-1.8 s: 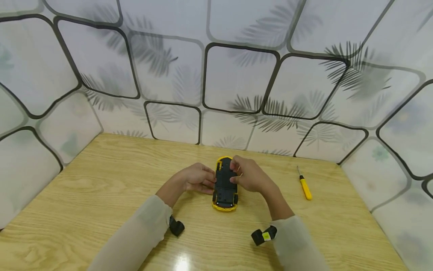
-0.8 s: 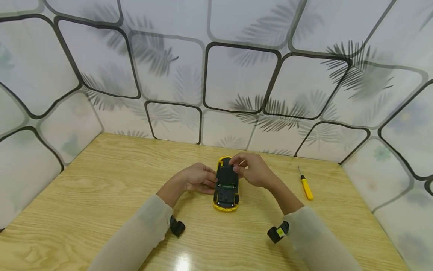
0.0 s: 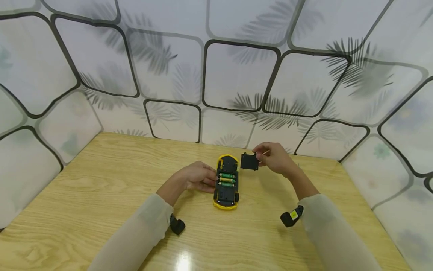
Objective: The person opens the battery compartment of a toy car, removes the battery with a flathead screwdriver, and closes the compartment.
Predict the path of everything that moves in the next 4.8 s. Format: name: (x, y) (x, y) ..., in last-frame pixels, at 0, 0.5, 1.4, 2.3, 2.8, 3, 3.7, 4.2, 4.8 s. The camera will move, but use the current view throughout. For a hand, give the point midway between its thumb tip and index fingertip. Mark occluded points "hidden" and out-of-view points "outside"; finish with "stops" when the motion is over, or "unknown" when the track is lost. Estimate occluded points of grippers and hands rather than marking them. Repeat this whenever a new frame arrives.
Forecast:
black battery cover: (250, 162) (256, 168) stops
right hand: (255, 155) (262, 160) (260, 160) (260, 161) (268, 156) (279, 156) (301, 167) (305, 175) (301, 179)

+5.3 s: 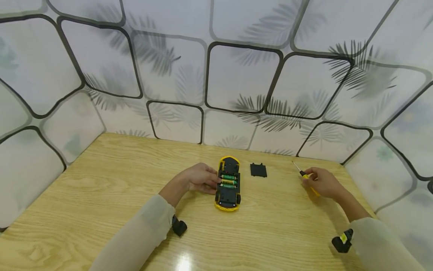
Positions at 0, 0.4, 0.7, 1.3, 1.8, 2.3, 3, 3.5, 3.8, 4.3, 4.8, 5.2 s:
yellow-handled screwdriver: (308, 178) (303, 170) (300, 167) (284, 171) (267, 171) (262, 174) (250, 173) (245, 173) (242, 172) (243, 172) (250, 174) (256, 175)
right hand: (302, 177) (298, 169) (294, 162) (275, 171) (265, 172) (260, 175) (252, 173) (249, 172) (247, 168) (247, 171) (250, 174) (251, 177)

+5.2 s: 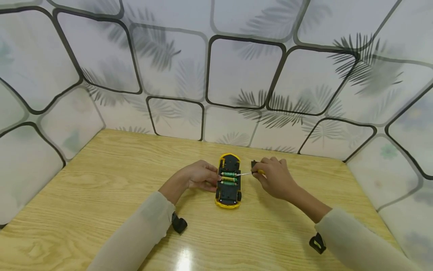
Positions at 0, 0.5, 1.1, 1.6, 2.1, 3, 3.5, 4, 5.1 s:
yellow-handled screwdriver: (258, 172) (259, 172) (255, 174) (244, 175) (245, 175) (260, 177) (254, 178) (245, 180) (257, 180)

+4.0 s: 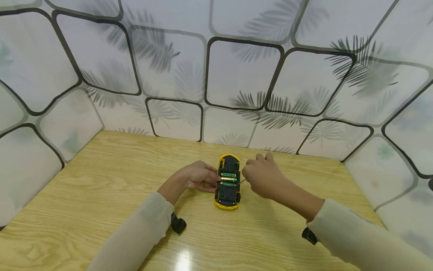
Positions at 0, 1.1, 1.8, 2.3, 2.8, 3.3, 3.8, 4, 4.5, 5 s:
yellow-handled screwdriver: (244, 181) (255, 181) (256, 182) (259, 179) (263, 176) (271, 170) (278, 179) stops
right hand: (248, 180) (249, 182) (250, 183) (252, 181) (256, 176) (266, 171) (271, 170) (271, 172) stops

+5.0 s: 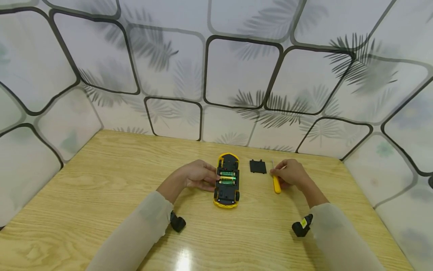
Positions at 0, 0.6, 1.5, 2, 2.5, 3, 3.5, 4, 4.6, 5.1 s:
green battery: (227, 173) (227, 173) (227, 173) (227, 173) (227, 173) (227, 173) (226, 173) (226, 173) (228, 173) (238, 171)
right hand: (273, 172) (270, 165) (238, 172) (233, 176) (234, 174) (233, 172) (230, 172) (226, 175) (228, 174) (239, 172)

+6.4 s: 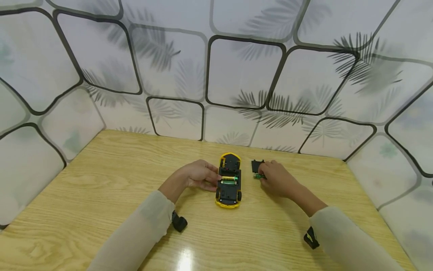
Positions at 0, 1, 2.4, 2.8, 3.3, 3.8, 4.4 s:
right hand: (261, 177) (260, 175) (234, 179) (233, 179) (235, 179) stops

